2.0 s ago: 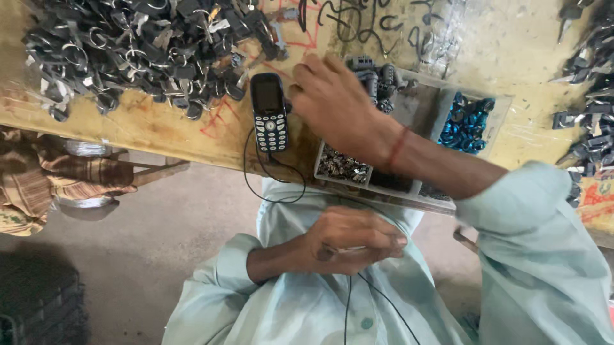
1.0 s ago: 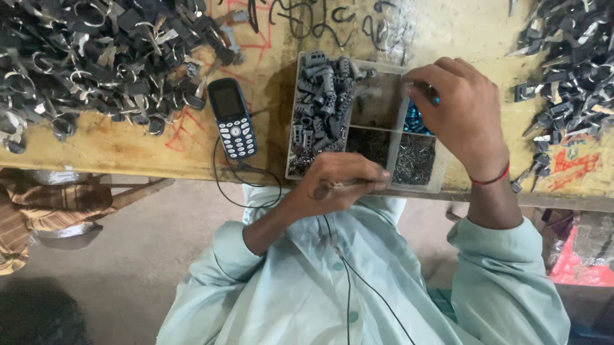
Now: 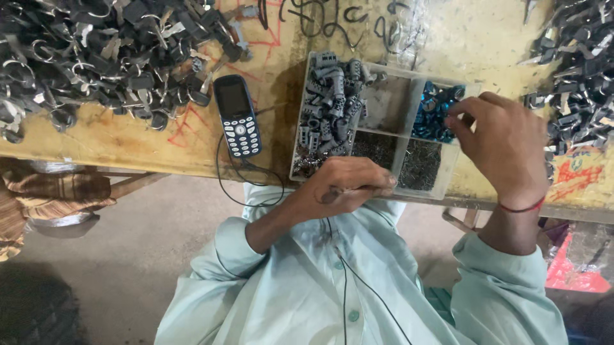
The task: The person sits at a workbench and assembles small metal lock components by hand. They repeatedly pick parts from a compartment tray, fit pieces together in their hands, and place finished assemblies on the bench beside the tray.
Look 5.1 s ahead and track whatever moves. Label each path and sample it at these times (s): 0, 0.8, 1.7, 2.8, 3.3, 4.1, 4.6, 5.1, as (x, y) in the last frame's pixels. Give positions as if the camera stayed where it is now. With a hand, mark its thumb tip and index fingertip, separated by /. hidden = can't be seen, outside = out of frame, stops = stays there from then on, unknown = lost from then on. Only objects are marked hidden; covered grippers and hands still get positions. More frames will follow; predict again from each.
black-headed keys on a ring: (534, 100) (534, 100) (534, 100) (534, 100) (534, 100) (537, 114) (449, 198) (476, 186)
grey lock cylinder: (389, 184) (391, 183) (390, 186) (384, 188) (394, 199) (378, 189) (398, 197) (389, 194)
blue metal lock cap: hidden hidden hidden (449, 140) (399, 201) (384, 190) (403, 199) (394, 196)
left hand: (381, 193)/(387, 184) (381, 194)/(389, 187) (378, 201)/(386, 195) (373, 198)/(386, 192) (379, 216)/(389, 208) (383, 201)/(393, 182) (396, 208)/(411, 191) (379, 205)/(398, 187)
right hand: (444, 117)/(451, 113) (440, 97)/(444, 95) (423, 117)/(436, 112) (446, 146)/(442, 133) (410, 206)/(404, 192) (530, 128)/(536, 125) (466, 191)/(462, 178) (428, 199)/(430, 163)

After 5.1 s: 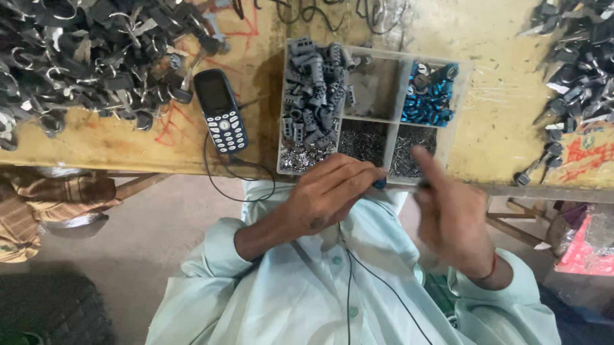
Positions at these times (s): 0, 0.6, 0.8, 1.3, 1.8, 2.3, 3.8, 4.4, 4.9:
black-headed keys on a ring: (473, 166) (507, 147) (483, 134) stops
grey lock cylinder: (375, 181) (488, 126) (480, 105) stops
blue metal lock cap: (380, 183) (496, 134) (483, 117) stops
left hand: (364, 193)/(380, 173) (346, 185)/(344, 162) (305, 177)/(304, 161) (301, 176)/(303, 162) (353, 180)/(358, 170) (346, 163)/(357, 150) (356, 189)/(359, 179) (355, 198)/(358, 184) (363, 185)/(366, 177)
right hand: (416, 184)/(414, 146) (457, 158)/(481, 114) (442, 139)/(449, 115) (357, 165)/(361, 156) (377, 177)/(376, 175) (386, 161)/(387, 154) (392, 190)/(395, 174) (368, 189)/(370, 170) (415, 163)/(417, 157)

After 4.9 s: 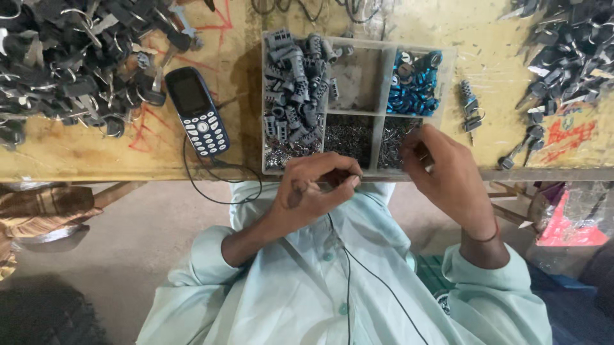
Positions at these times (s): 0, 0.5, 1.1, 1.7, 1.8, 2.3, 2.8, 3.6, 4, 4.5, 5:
black-headed keys on a ring: (472, 122) (472, 122) (472, 122) (472, 122) (472, 122) (472, 122) (472, 122) (472, 122) (472, 122) (472, 122) (476, 139)
grey lock cylinder: (466, 92) (466, 92) (466, 92) (466, 92) (466, 92) (466, 92) (466, 92) (466, 92) (466, 92) (466, 92) (463, 122)
blue metal lock cap: (470, 103) (470, 103) (470, 103) (470, 103) (470, 103) (470, 103) (470, 103) (470, 103) (470, 103) (470, 103) (469, 130)
grey lock cylinder: hidden hidden hidden (364, 167) (362, 173) (363, 179) (360, 180) (368, 172) stops
blue metal lock cap: hidden hidden hidden hidden hidden hidden hidden (421, 80) (377, 171) stops
left hand: (354, 180)/(357, 173) (356, 181)/(362, 176) (344, 185)/(349, 182) (348, 175)/(347, 174) (350, 179)/(345, 177) (354, 187)/(346, 188) (351, 185)/(347, 180) (352, 177)/(358, 171) (354, 186)/(360, 177) (360, 194)/(372, 174) (366, 181)/(381, 160)
right hand: (404, 155)/(406, 148) (376, 186)/(379, 177) (369, 148)/(370, 135) (369, 170)/(359, 155) (371, 171)/(357, 157) (380, 176)/(365, 169) (384, 181)/(366, 171) (422, 84)/(432, 70) (387, 184)/(379, 171) (366, 187)/(367, 164) (461, 144)/(472, 128)

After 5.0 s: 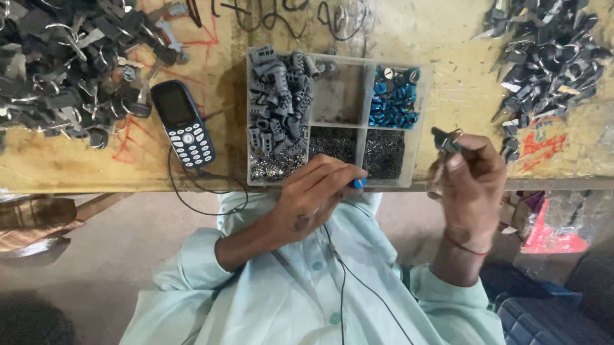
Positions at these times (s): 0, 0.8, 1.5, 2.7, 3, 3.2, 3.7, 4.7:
black-headed keys on a ring: (451, 151) (358, 197) hidden hidden hidden hidden hidden hidden
grey lock cylinder: (438, 135) (342, 166) hidden hidden hidden hidden hidden hidden
grey lock cylinder: (352, 183) (342, 197) hidden hidden hidden hidden hidden hidden
blue metal lock cap: (359, 183) (352, 200) hidden hidden hidden hidden hidden hidden
left hand: (347, 192)/(359, 172) (334, 199)/(331, 191) (279, 178)/(273, 173) (276, 176)/(283, 164) (279, 177)/(283, 165) (278, 174)/(280, 163) (302, 174)/(304, 170) (333, 191)/(341, 177)
right hand: (437, 156)/(447, 141) (343, 218)/(344, 176) (342, 168)/(340, 156) (342, 164)/(344, 161) (342, 165)/(342, 160) (341, 165)/(342, 161) (350, 172)/(347, 176) (355, 180)/(346, 182)

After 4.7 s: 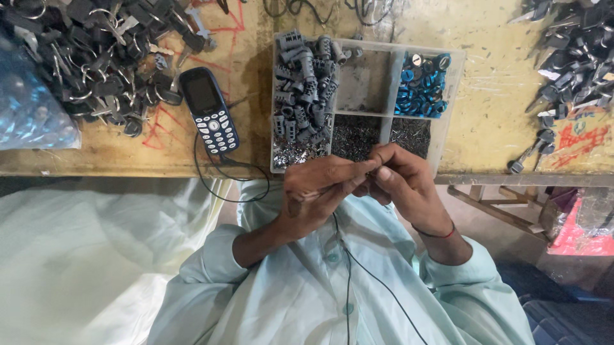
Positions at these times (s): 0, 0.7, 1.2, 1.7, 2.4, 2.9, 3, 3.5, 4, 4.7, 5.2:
left hand: (361, 180)/(370, 165) (360, 186)/(366, 165) (356, 186)/(360, 175) (357, 185)/(361, 176) (371, 173)/(376, 169) (358, 188)/(362, 180) (354, 194)/(359, 188) (354, 193)/(357, 189) (357, 183)/(359, 179) (358, 178)/(359, 176) (360, 178)/(358, 175)
right hand: (383, 169)/(373, 171) (380, 177)/(380, 171) (375, 175)/(382, 150) (403, 165)/(412, 162) (387, 176)/(394, 166) (368, 190)/(369, 187) (368, 195)/(370, 175) (381, 97)/(393, 85) (380, 172)/(372, 156) (378, 176)/(371, 156) (382, 173)/(376, 155)

